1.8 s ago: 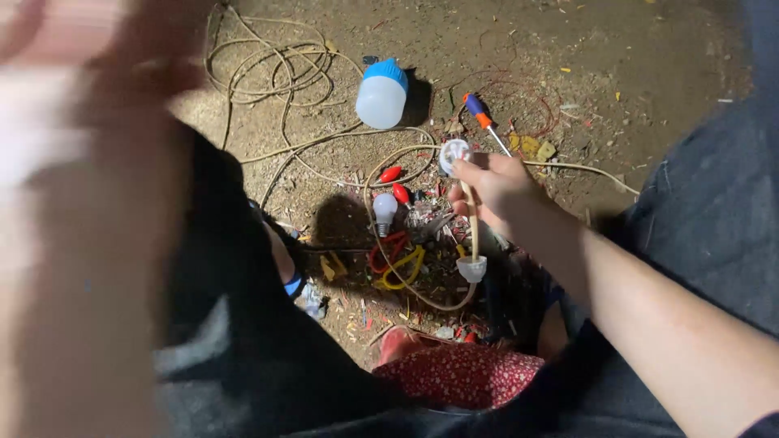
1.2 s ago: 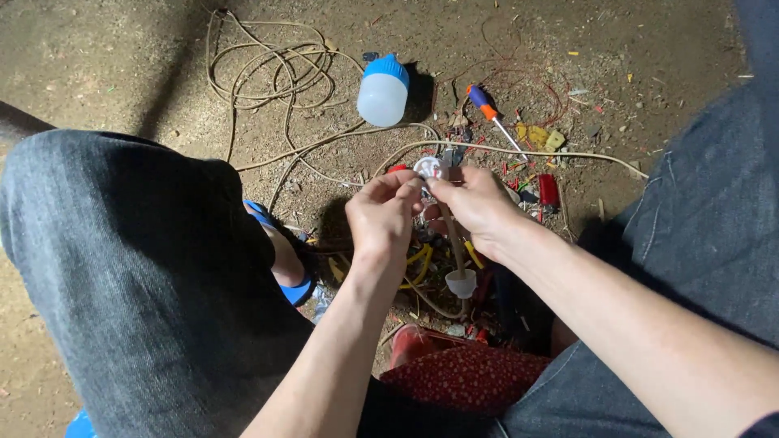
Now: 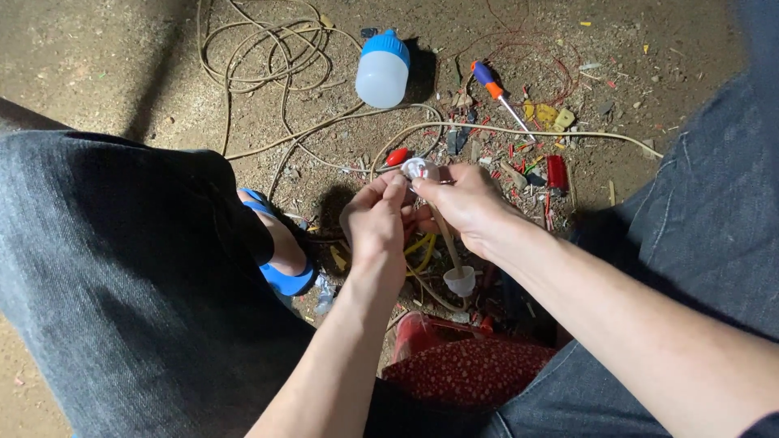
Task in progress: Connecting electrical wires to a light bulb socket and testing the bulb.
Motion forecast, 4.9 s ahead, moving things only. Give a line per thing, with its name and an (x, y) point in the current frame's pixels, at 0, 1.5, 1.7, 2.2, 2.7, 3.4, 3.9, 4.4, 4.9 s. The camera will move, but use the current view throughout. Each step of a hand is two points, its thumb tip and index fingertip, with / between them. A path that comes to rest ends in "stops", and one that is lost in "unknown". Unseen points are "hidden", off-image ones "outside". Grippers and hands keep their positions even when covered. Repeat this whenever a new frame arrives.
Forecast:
white bulb socket: (417, 172) (418, 186) (418, 188) (416, 191) (416, 188) (413, 189) (415, 191) (413, 192) (411, 196)
long beige electrical cable: (448, 241) (447, 254) (446, 255) (443, 255) stops
white socket cap: (460, 281) (459, 292) (458, 294) (455, 297) stops
left hand: (401, 174)/(396, 174) (398, 188)/(398, 190) (397, 191)/(402, 186) (380, 190)/(405, 181) (405, 190)/(408, 179) (408, 185)/(414, 170) (405, 181)/(418, 182) (399, 173)/(420, 169) (404, 193)/(407, 182)
right hand: (413, 180)/(426, 181) (425, 195)/(430, 197) (418, 196)/(422, 203) (420, 199)/(422, 208) (421, 194)/(429, 200) (417, 207)/(425, 209) (429, 213)/(428, 211) (422, 219)/(422, 216) (420, 214)/(423, 215)

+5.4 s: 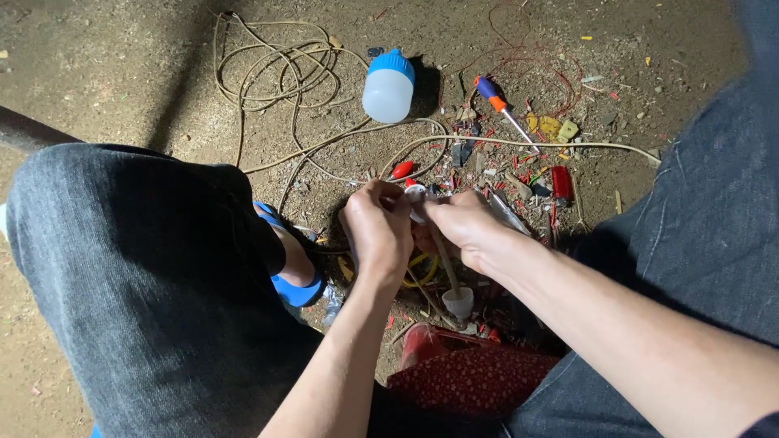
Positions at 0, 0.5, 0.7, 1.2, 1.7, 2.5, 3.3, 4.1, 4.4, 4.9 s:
white bulb socket: (416, 201) (419, 197) (419, 197) (413, 204) (416, 207) (412, 201) (413, 189) (418, 178) (419, 182) (420, 184)
long beige electrical cable: (446, 262) (447, 258) (446, 258) (439, 266) (442, 266) (444, 258) (443, 247) (449, 239) stops
white socket cap: (458, 302) (458, 300) (459, 300) (450, 308) (454, 308) (453, 300) (452, 292) (454, 285) (455, 289) (455, 291)
left hand: (406, 198)/(406, 188) (408, 200)/(409, 190) (404, 198)/(408, 190) (401, 198)/(404, 196) (403, 201)/(411, 200) (412, 184)/(401, 193) (409, 175)/(403, 178) (414, 174)/(402, 161) (413, 165)/(409, 163) (411, 164)/(409, 169)
right hand: (422, 204)/(427, 217) (413, 204)/(426, 208) (421, 204)/(431, 209) (417, 210)/(428, 220) (412, 216)/(428, 219) (419, 196)/(425, 208) (412, 185)/(419, 197) (420, 176)/(425, 183) (419, 181)/(425, 189) (416, 182)/(425, 192)

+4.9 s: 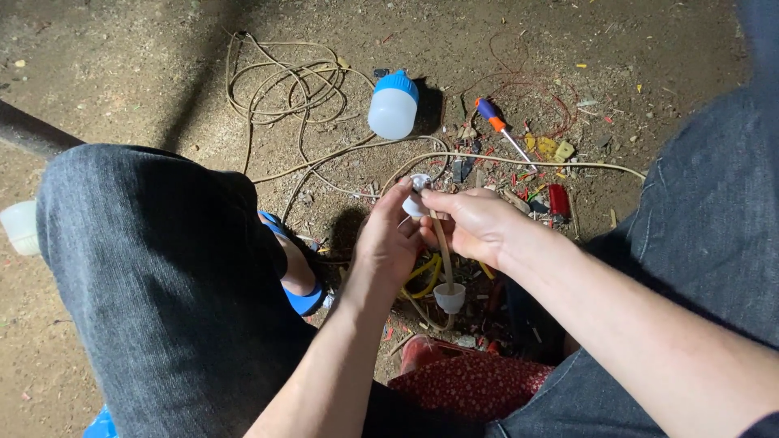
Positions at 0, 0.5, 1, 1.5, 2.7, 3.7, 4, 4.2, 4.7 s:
white bulb socket: (417, 195) (419, 193) (418, 192) (414, 205) (435, 217) (406, 214) stops
long beige electrical cable: (444, 253) (442, 253) (441, 254) (440, 262) (456, 273) (447, 280) stops
white socket cap: (449, 298) (446, 299) (445, 300) (447, 307) (454, 319) (450, 325) stops
left hand: (410, 175)/(408, 181) (426, 187)/(420, 187) (417, 186)/(414, 198) (414, 194)/(427, 211) (448, 210)/(436, 219) (421, 217)/(397, 216) stops
right hand: (415, 192)/(422, 203) (420, 194)/(423, 201) (422, 192)/(423, 201) (418, 204)/(431, 212) (443, 198)/(437, 207) (430, 211)/(432, 218) (428, 212)/(431, 221) (429, 212)/(432, 222) (440, 206)/(438, 214)

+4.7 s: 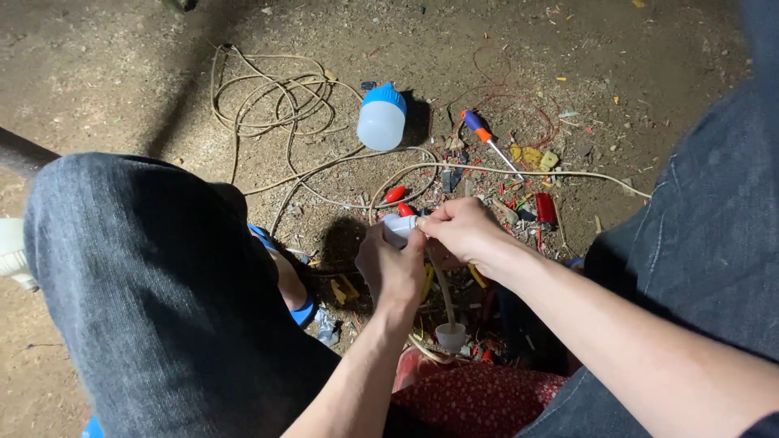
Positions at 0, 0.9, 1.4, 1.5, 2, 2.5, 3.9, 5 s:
white bulb socket: (400, 227) (378, 198) (386, 197) (387, 197) (391, 196) (395, 199) (409, 208) (414, 201)
long beige electrical cable: (444, 292) (412, 255) (416, 255) (417, 256) (420, 260) (419, 262) (433, 271) (434, 263)
white socket cap: (450, 336) (424, 296) (431, 299) (430, 299) (428, 299) (423, 303) (432, 315) (436, 305)
left hand: (419, 225)/(397, 229) (376, 190)/(360, 190) (379, 193)/(371, 181) (386, 193)/(373, 179) (402, 198)/(375, 184) (417, 204)/(386, 178) (434, 211)/(404, 187) (428, 204)/(407, 181)
right hand: (433, 216)/(431, 224) (406, 222)/(403, 227) (404, 219)/(404, 227) (402, 220)/(401, 229) (406, 228)/(400, 236) (425, 194)/(422, 191) (435, 203)/(431, 210) (437, 192)/(431, 193)

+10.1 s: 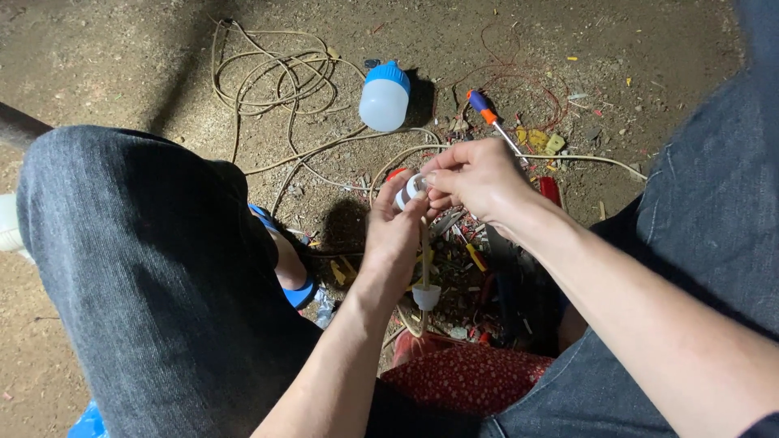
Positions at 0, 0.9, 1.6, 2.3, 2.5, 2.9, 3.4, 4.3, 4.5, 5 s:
white bulb socket: (411, 191) (410, 189) (409, 195) (413, 202) (415, 204) (416, 211) stops
long beige electrical cable: (426, 253) (427, 251) (428, 261) (430, 271) (431, 273) (435, 280) stops
white socket cap: (426, 296) (427, 293) (426, 305) (428, 315) (429, 317) (430, 324) stops
left hand: (421, 195)/(407, 172) (425, 188)/(410, 167) (427, 196)/(409, 170) (433, 203)/(419, 179) (432, 207)/(420, 182) (434, 218)/(420, 193) (437, 221)/(425, 199) stops
right hand: (435, 175)/(431, 169) (427, 178)/(424, 173) (433, 181)/(430, 179) (439, 190)/(437, 196) (440, 191)/(437, 199) (440, 197)/(438, 206) (438, 201)/(437, 208) (441, 202)/(442, 210) (443, 202)/(440, 208) (437, 202)/(436, 205)

